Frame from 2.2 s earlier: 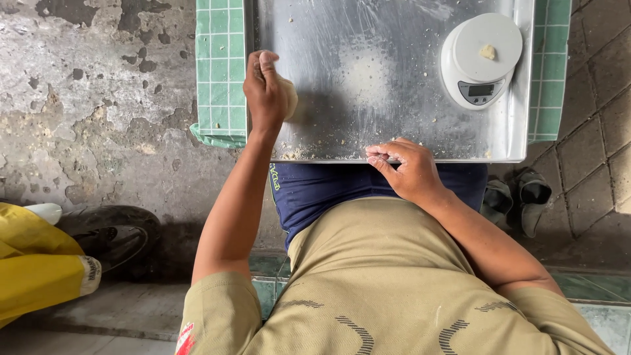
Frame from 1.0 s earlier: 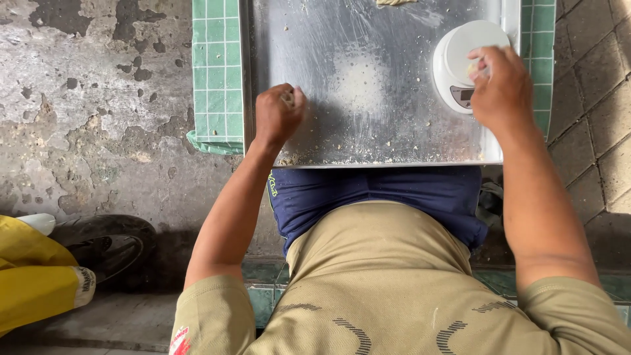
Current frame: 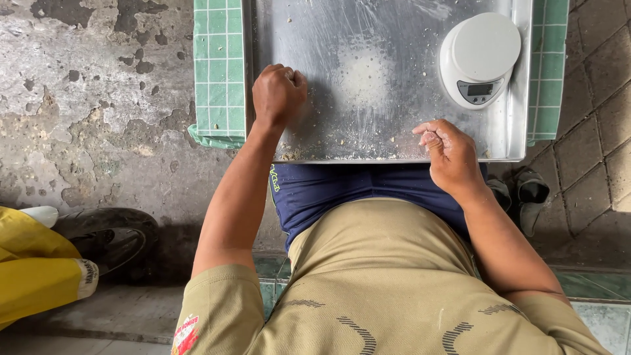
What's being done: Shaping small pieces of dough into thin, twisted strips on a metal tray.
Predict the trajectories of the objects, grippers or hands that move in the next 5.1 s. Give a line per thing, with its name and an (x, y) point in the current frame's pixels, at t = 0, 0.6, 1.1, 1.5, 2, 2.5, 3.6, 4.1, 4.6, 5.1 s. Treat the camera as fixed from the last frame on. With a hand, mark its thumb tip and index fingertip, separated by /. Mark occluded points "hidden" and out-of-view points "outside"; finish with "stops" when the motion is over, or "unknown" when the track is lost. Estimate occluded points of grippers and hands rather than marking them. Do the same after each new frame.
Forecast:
large dough lump: (292, 84) (273, 83) (291, 100) (291, 83) (277, 101) stops
small dough piece: (431, 138) (429, 126) (417, 134) (426, 140) (408, 137) (393, 152) (392, 154) (387, 146) (391, 156) (386, 155)
left hand: (293, 77)/(292, 91) (282, 71)/(282, 82) (301, 93)/(296, 96) (294, 73)/(292, 82) (333, 97)/(334, 85) (397, 154)/(397, 136) (395, 158)/(396, 146) (380, 142)/(382, 141) (395, 155)/(398, 145) (394, 151)/(400, 147)
right hand: (426, 130)/(417, 132) (430, 126)/(418, 125) (407, 130)/(408, 132) (409, 135)/(409, 138) (410, 139)/(404, 130) (395, 151)/(395, 147) (393, 149)/(388, 153) (388, 157)/(390, 130) (386, 155)/(390, 148) (384, 157)/(384, 148)

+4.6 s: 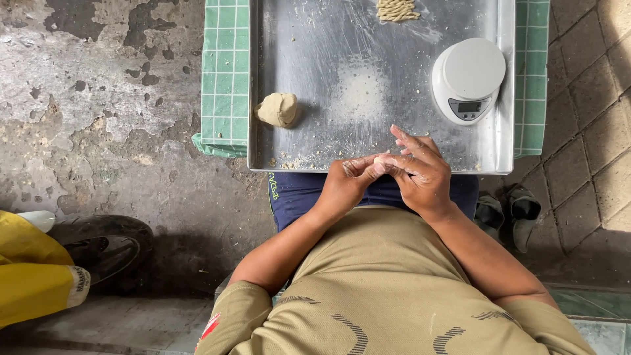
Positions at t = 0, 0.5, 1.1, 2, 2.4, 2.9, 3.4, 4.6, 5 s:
left hand: (387, 164)/(390, 155) (386, 160)/(392, 157) (380, 166)/(381, 168) (386, 167)/(392, 167) (382, 161)/(387, 164) (386, 169)/(394, 171) (383, 166)/(385, 168) (380, 166)/(382, 166) (382, 167)/(390, 169)
right hand: (378, 163)/(382, 157) (376, 165)/(377, 157) (380, 171)/(373, 159) (382, 166)/(373, 149) (370, 174)/(374, 153) (378, 170)/(372, 161) (378, 172)/(369, 158) (372, 172)/(371, 146) (382, 170)/(376, 161)

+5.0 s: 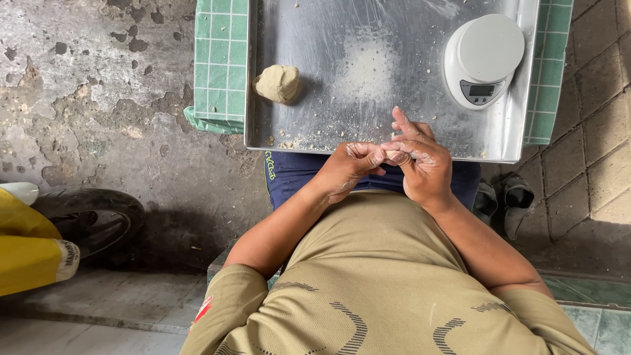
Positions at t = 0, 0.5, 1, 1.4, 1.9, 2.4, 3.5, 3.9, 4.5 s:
small dough piece: (390, 154) (382, 151) hidden hidden hidden hidden hidden (359, 48) hidden
left hand: (388, 151)/(396, 153) (389, 145)/(390, 149) (305, 36)/(292, 14) outside outside outside stops
right hand: (389, 154)/(383, 145) (376, 157)/(378, 136) (379, 78)/(370, 72) (346, 87)/(357, 47) (324, 49)/(330, 8) (327, 46)/(345, 4) (340, 96)/(351, 51) outside (325, 83)/(331, 41)

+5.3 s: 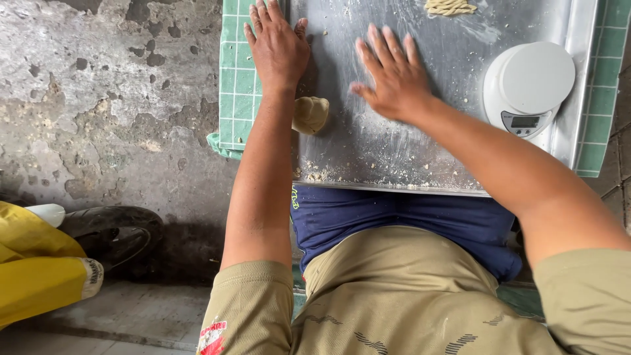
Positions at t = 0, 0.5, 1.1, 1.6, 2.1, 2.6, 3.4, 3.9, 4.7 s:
right hand: (350, 82)/(360, 39) (361, 118)/(369, 73) (344, 58)/(352, 16) (345, 69)/(359, 22) (354, 90)/(370, 43) (358, 112)/(371, 64) (348, 98)/(352, 54) (350, 119)/(351, 68) (333, 97)/(337, 45)

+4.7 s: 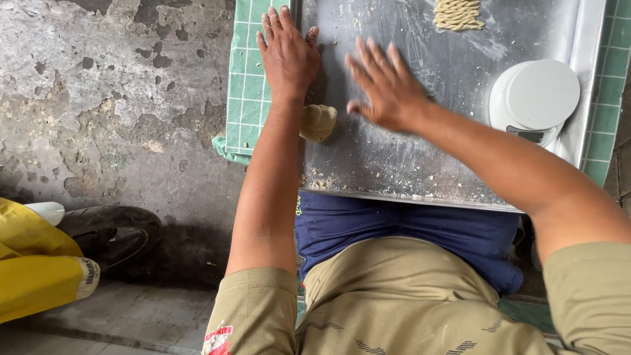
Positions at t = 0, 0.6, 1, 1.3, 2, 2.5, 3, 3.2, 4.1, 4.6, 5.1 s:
small dough piece: hidden (415, 103) hidden hidden hidden (412, 74) (406, 82) (403, 85) (415, 114) (414, 113) hidden
right hand: (343, 105)/(348, 54) (353, 135)/(345, 86) (355, 114)/(351, 58) (353, 98)/(353, 43) (354, 106)/(358, 44) (380, 34)/outside (361, 135)/(359, 76) (359, 102)/(361, 44) (371, 166)/(370, 103) (361, 156)/(340, 106) (365, 162)/(342, 107)

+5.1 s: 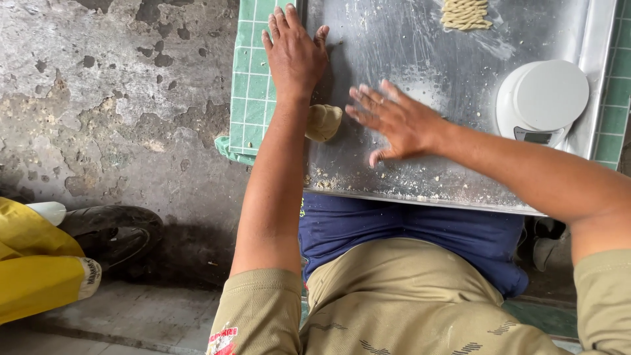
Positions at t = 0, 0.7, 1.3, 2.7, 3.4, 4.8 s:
small dough piece: hidden hidden (415, 112) hidden (402, 84) hidden
right hand: (369, 164)/(346, 108) (352, 119)/(352, 54) (348, 136)/(347, 81) (342, 128)/(337, 75) (355, 102)/(361, 37) (350, 126)/(360, 42)

